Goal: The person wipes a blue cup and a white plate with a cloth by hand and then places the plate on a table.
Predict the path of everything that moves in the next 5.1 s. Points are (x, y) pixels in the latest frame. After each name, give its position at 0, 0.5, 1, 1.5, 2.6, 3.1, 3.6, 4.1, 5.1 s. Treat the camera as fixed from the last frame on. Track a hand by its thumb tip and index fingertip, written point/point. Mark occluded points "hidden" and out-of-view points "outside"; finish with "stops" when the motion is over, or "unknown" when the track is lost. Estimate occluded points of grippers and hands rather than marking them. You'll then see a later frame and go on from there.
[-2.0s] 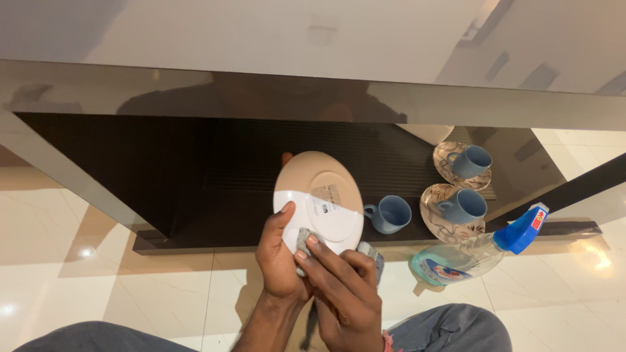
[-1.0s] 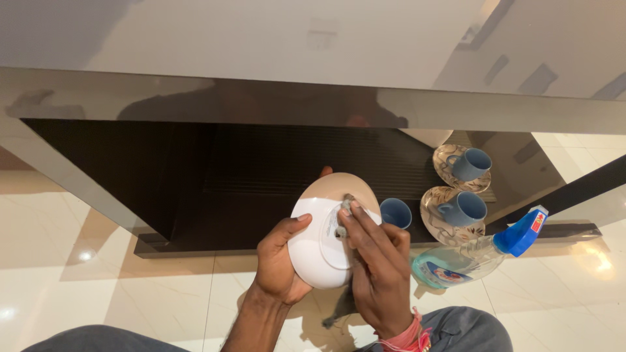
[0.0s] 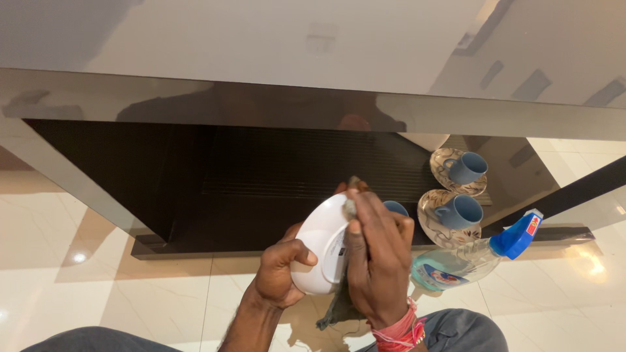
white saucer with leaf pattern: (329, 243) (326, 234) (332, 243) (335, 240) (336, 242) (339, 243) (340, 243) (343, 241) (336, 239)
gray-green checked cloth: (344, 288) (367, 287) (344, 298) (396, 272) (335, 289) (335, 293) (340, 293) (338, 293) (391, 278)
left hand: (309, 252)/(344, 211) (281, 243)/(322, 193) (274, 198)/(347, 193) (273, 198)/(342, 188) (296, 200)/(347, 185) (302, 204)/(351, 189) (302, 205)/(350, 187) (300, 199)/(355, 186) (288, 198)/(343, 188)
right hand: (354, 222)/(356, 190) (392, 233)/(396, 206) (348, 229)/(348, 201) (314, 278)/(288, 257) (347, 255)/(339, 228) (350, 248)/(349, 223) (355, 245)/(354, 218) (351, 243)/(347, 212) (327, 265)/(303, 242)

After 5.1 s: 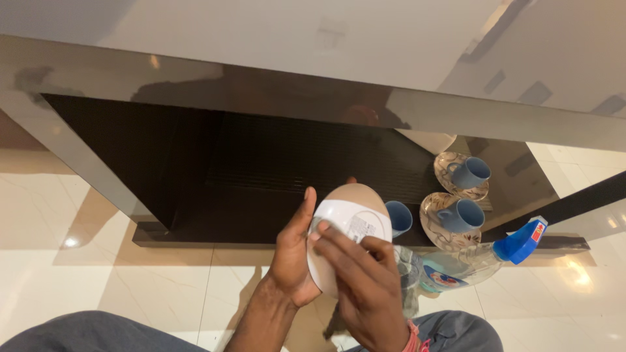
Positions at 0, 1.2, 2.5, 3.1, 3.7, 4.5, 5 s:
white saucer with leaf pattern: (349, 238) (337, 216) (343, 251) (346, 251) (346, 238) (356, 240) (353, 245)
gray-green checked cloth: (405, 279) (394, 265) (390, 233) (423, 278) (398, 274) (419, 256) (371, 218)
left hand: (304, 194)/(357, 187) (302, 212)/(333, 192) (312, 235)/(354, 214) (307, 199)/(367, 208) (279, 198)/(351, 193) (323, 228)/(365, 207) (320, 229)/(359, 192)
right hand: (339, 263)/(318, 238) (336, 283)/(321, 261) (392, 245)/(395, 212) (354, 247)/(347, 207) (322, 273)/(302, 238) (358, 313)/(335, 295) (372, 256)/(364, 219)

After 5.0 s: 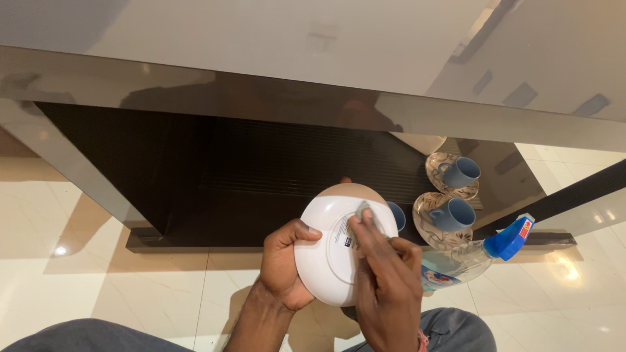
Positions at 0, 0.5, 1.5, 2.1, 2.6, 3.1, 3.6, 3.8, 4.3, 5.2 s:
white saucer with leaf pattern: (345, 244) (341, 243) (344, 240) (334, 229) (335, 227) (325, 222) (335, 230) (347, 229) (327, 234) (316, 233)
gray-green checked cloth: (362, 217) (357, 255) (348, 229) (320, 310) (315, 310) (333, 318) (350, 312) (359, 312) (336, 309) (374, 253)
left hand: (312, 229)/(350, 192) (305, 225)/(345, 189) (311, 228)/(349, 202) (299, 224)/(334, 187) (297, 201)/(332, 180) (278, 201)/(311, 171) (286, 215)/(322, 177) (298, 207)/(322, 193) (291, 208)/(322, 189) (280, 212)/(321, 173)
right hand: (365, 255)/(355, 218) (360, 287)/(334, 263) (361, 272)/(342, 239) (342, 289)/(330, 254) (318, 297)/(297, 280) (351, 304)/(338, 297) (413, 245)/(388, 227) (393, 255)/(397, 235) (333, 295)/(333, 265) (393, 253)/(394, 231)

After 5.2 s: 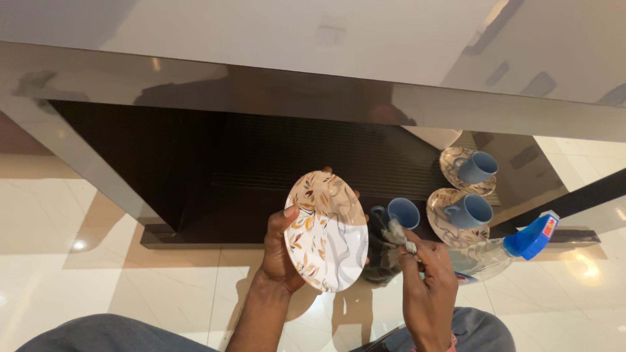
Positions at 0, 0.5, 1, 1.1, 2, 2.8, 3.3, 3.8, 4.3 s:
white saucer with leaf pattern: (327, 232) (329, 241) (347, 252) (347, 252) (352, 257) (349, 258) (352, 262) (358, 257) (361, 257)
gray-green checked cloth: (384, 252) (388, 273) (368, 276) (357, 271) (349, 278) (357, 283) (345, 308) (357, 283) (348, 293)
left hand: (291, 211)/(331, 172) (296, 220)/(346, 176) (326, 242)/(363, 187) (323, 241)/(362, 189) (330, 231)/(374, 205) (299, 254)/(362, 224) (314, 228)/(364, 233) (295, 221)/(361, 198) (321, 218)/(373, 212)
right hand: (404, 253)/(405, 231) (438, 249)/(423, 245) (388, 235)/(399, 225) (364, 247)/(370, 225) (355, 245)/(367, 213) (370, 241)/(375, 215) (345, 258)/(342, 225) (368, 239)/(374, 212) (357, 244)/(359, 215)

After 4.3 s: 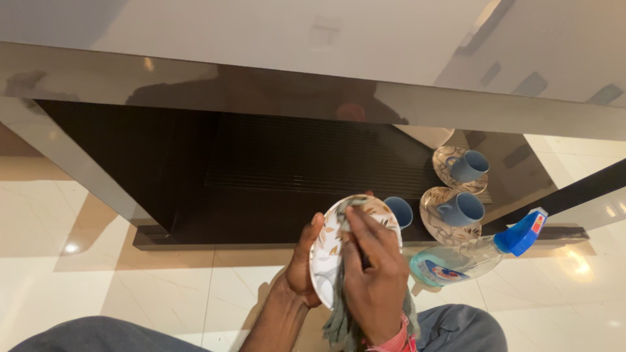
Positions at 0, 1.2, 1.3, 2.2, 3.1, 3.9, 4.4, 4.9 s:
white saucer with leaf pattern: (354, 252) (351, 249) (352, 249) (359, 251) (364, 246) (369, 243) stops
gray-green checked cloth: (341, 288) (344, 283) (342, 288) (347, 289) (354, 285) (366, 282) (351, 287) (366, 284)
left hand: (314, 215)/(366, 208) (313, 208)/(360, 190) (311, 205)/(363, 193) (318, 216)/(365, 200) (319, 218)/(366, 219) (317, 218)/(363, 213) (318, 215)/(363, 218) (316, 213)/(368, 211)
right hand: (350, 240)/(351, 210) (350, 238)/(349, 208) (349, 248)/(338, 217) (356, 239)/(354, 208) (372, 224)/(381, 200) (385, 224)/(394, 200) (360, 237)/(356, 209) (384, 230)/(391, 205)

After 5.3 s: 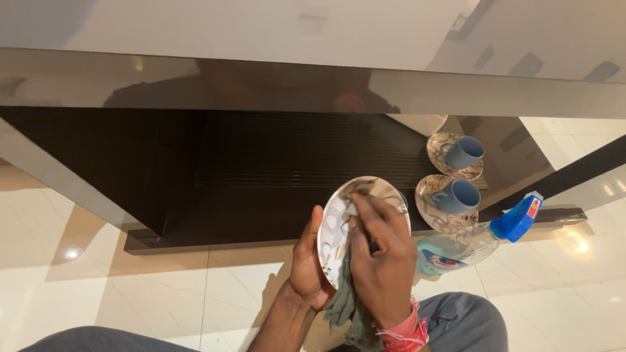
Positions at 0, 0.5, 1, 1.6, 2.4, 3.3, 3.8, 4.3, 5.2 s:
white saucer with leaf pattern: (362, 234) (361, 236) (357, 234) (354, 237) (351, 236) (355, 232) (348, 230) (358, 224) (356, 231)
gray-green checked cloth: (347, 279) (352, 280) (345, 276) (343, 280) (329, 279) (332, 279) (338, 282) (341, 275) (346, 273)
left hand: (312, 210)/(358, 208) (307, 203)/(360, 207) (306, 214)/(350, 213) (302, 205)/(350, 207) (295, 204)/(346, 211) (305, 207)/(349, 205) (292, 195)/(355, 199) (306, 216)/(347, 211) (305, 200)/(350, 195)
right hand: (356, 223)/(357, 195) (361, 245)/(347, 220) (355, 220)/(356, 194) (351, 247)/(337, 222) (338, 267)/(313, 235) (343, 229)/(341, 197) (349, 259)/(322, 233) (359, 215)/(360, 182) (367, 227)/(354, 190)

